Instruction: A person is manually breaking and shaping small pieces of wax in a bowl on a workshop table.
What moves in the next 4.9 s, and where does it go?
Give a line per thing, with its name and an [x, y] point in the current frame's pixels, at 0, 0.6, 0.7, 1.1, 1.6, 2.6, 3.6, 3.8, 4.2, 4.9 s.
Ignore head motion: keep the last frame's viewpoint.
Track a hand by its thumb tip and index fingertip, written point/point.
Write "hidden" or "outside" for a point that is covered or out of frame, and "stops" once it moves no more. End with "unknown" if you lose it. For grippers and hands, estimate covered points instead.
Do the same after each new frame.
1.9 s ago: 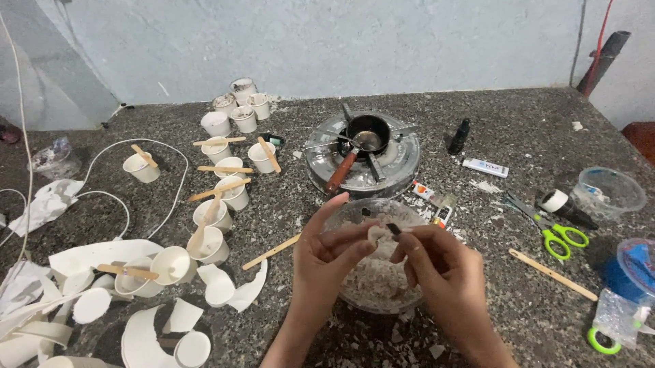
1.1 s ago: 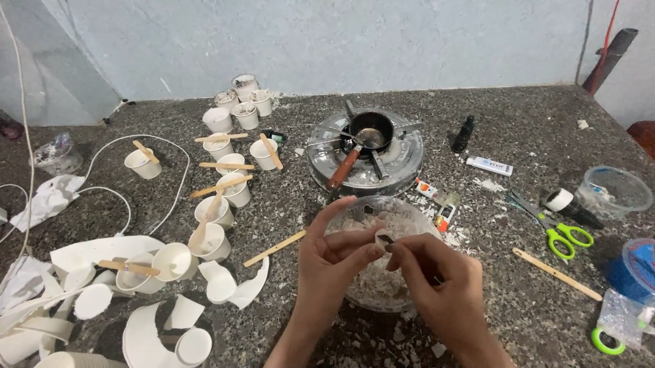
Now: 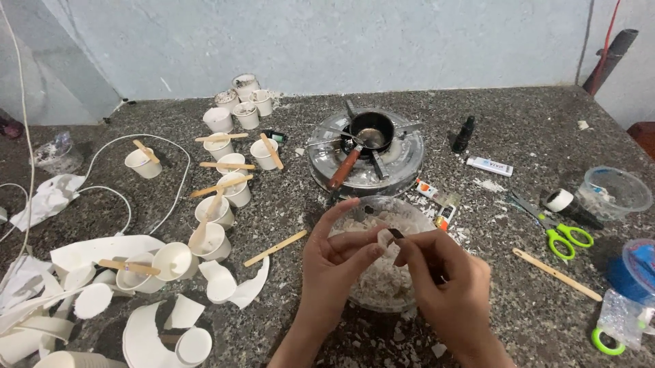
small dark metal blade: [396, 234] [387, 239] [395, 234] [390, 237] [387, 239] [396, 229] [392, 229] [380, 246] [388, 240] [376, 250]
small white wax piece: [385, 238] [382, 238] [383, 237] [381, 240] [374, 233] [369, 230] [375, 240] [369, 236] stops
left hand: [381, 248]/[359, 201] [377, 245]/[354, 198] [378, 246]/[354, 199] [378, 248]/[356, 201] [368, 242]/[343, 194] [374, 242]/[357, 201] [387, 254]/[364, 227] [379, 249]/[351, 228] [383, 251]/[352, 232] [374, 248]/[347, 237]
right hand: [401, 247]/[399, 257] [395, 252]/[392, 266] [399, 250]/[396, 260] [392, 251]/[389, 263] [393, 253]/[390, 261] [402, 242]/[398, 235] [399, 245]/[398, 234] [389, 258]/[388, 244] [399, 252]/[394, 242] [387, 260]/[385, 253]

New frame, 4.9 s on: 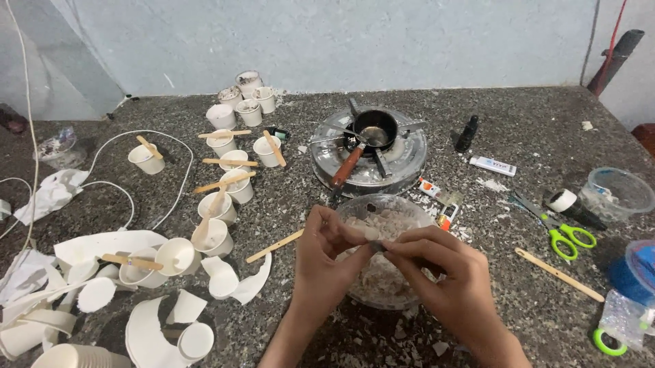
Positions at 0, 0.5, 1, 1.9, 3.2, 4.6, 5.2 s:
small dark metal blade: [378, 246] [376, 246] [405, 222] [427, 209] [398, 231] [427, 214] [394, 233]
left hand: [376, 245]/[349, 234] [377, 247]/[346, 244] [380, 246]/[373, 227] [373, 222]/[368, 235] [390, 237]/[386, 228] [381, 223]/[387, 210] [381, 236]/[379, 225]
right hand: [389, 256]/[387, 249] [389, 257]/[387, 247] [416, 234]/[410, 227] [437, 222]/[433, 220] [406, 244]/[406, 238] [433, 224]/[427, 223] [404, 244]/[404, 242]

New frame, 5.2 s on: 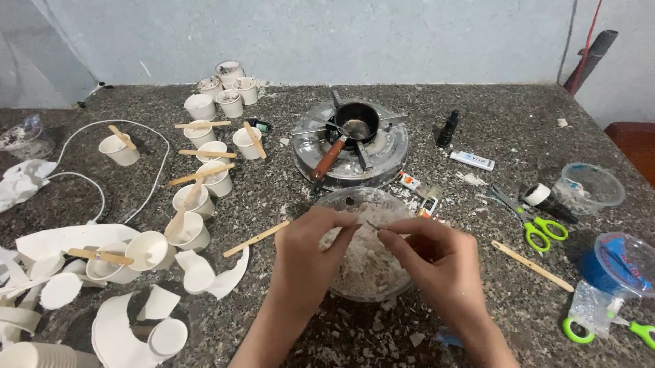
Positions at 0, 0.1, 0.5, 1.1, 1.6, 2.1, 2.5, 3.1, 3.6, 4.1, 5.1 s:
small dark metal blade: [372, 226] [371, 225] [371, 225] [380, 219] [367, 233] [368, 229] [372, 228] [401, 209] [400, 211] [400, 211] [393, 213]
left hand: [358, 229]/[356, 218] [357, 230]/[357, 221] [358, 232]/[360, 224] [370, 241]/[369, 233] [351, 232]/[349, 225] [359, 239]/[357, 235] [363, 240]/[361, 232] [337, 269]/[340, 216] [314, 261]/[325, 235] [335, 227]/[329, 223] [378, 287]/[368, 275]
right hand: [382, 236]/[382, 234] [381, 235]/[382, 237] [379, 236]/[377, 235] [388, 232]/[386, 229] [374, 243]/[372, 242] [377, 240]/[376, 238] [379, 238]/[376, 234] [409, 218]/[401, 220] [408, 219]/[402, 216] [407, 219]/[399, 218] [401, 225]/[394, 218]

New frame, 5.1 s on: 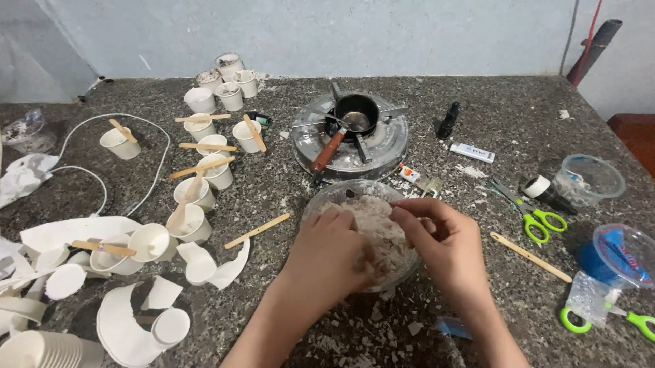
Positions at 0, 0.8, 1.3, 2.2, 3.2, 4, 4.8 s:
small dark metal blade: [391, 204] [377, 213] [371, 223] [380, 215] [381, 209] [374, 217] [379, 219]
white wax chunk: hidden [353, 204] [357, 214] [365, 219] stops
left hand: [376, 278]/[367, 266] [352, 214]/[360, 202] [356, 221]/[359, 230] [366, 226]/[368, 237] [368, 228]/[363, 243] [361, 223]/[362, 238] [364, 224]/[360, 241]
right hand: [398, 216]/[392, 209] [385, 226]/[383, 216] [380, 237]/[382, 229] [387, 229]/[385, 219] [390, 225]/[385, 213] [386, 231]/[380, 222] [390, 232]/[387, 223]

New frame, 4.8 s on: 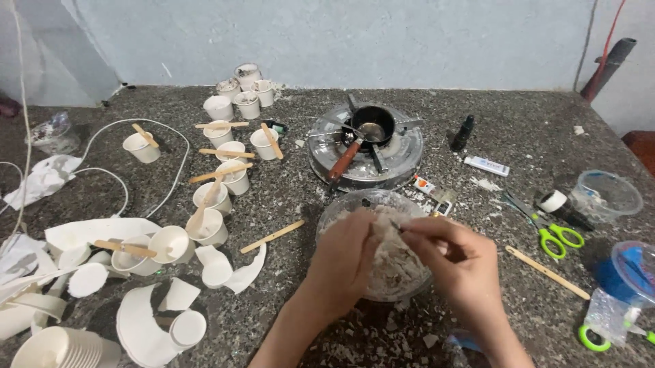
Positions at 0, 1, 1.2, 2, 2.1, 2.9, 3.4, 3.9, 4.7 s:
small dark metal blade: [396, 226] [382, 233] [382, 232] [383, 233] [383, 232] [400, 216] [376, 232] [388, 226] [384, 231]
left hand: [381, 230]/[376, 248] [374, 227]/[367, 242] [373, 227]/[368, 244] [373, 227]/[365, 245] [373, 228]/[367, 245] [374, 236]/[374, 258] [368, 230]/[363, 250] [369, 231]/[369, 253] [365, 230]/[364, 254]
right hand: [407, 239]/[404, 230] [392, 247]/[392, 237] [390, 243]/[388, 231] [391, 246]/[391, 237] [392, 245]/[392, 237] [408, 231]/[404, 222] [387, 245]/[385, 231] [399, 239]/[392, 232] [393, 243]/[391, 232]

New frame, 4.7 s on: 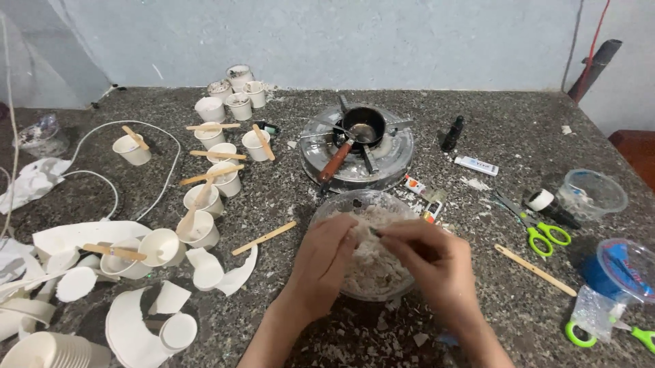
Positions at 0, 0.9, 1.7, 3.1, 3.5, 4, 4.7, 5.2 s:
small dark metal blade: [376, 232] [389, 217] [380, 230] [369, 242] [381, 225] [363, 245] [368, 237] [362, 244]
white wax chunk: [360, 229] [373, 243] [362, 235] [360, 236] [366, 237] [356, 234] [361, 236] [356, 234]
left hand: [357, 232]/[356, 255] [365, 246]/[373, 265] [353, 232]/[354, 259] [350, 231]/[354, 254] [354, 236]/[354, 264] [345, 229]/[351, 252] [352, 231]/[354, 258] [347, 227]/[348, 255]
right hand: [385, 244]/[382, 233] [399, 234]/[392, 227] [388, 243]/[383, 235] [376, 251]/[375, 241] [388, 239]/[385, 228] [372, 256]/[370, 246] [378, 249]/[376, 238] [372, 256]/[370, 246]

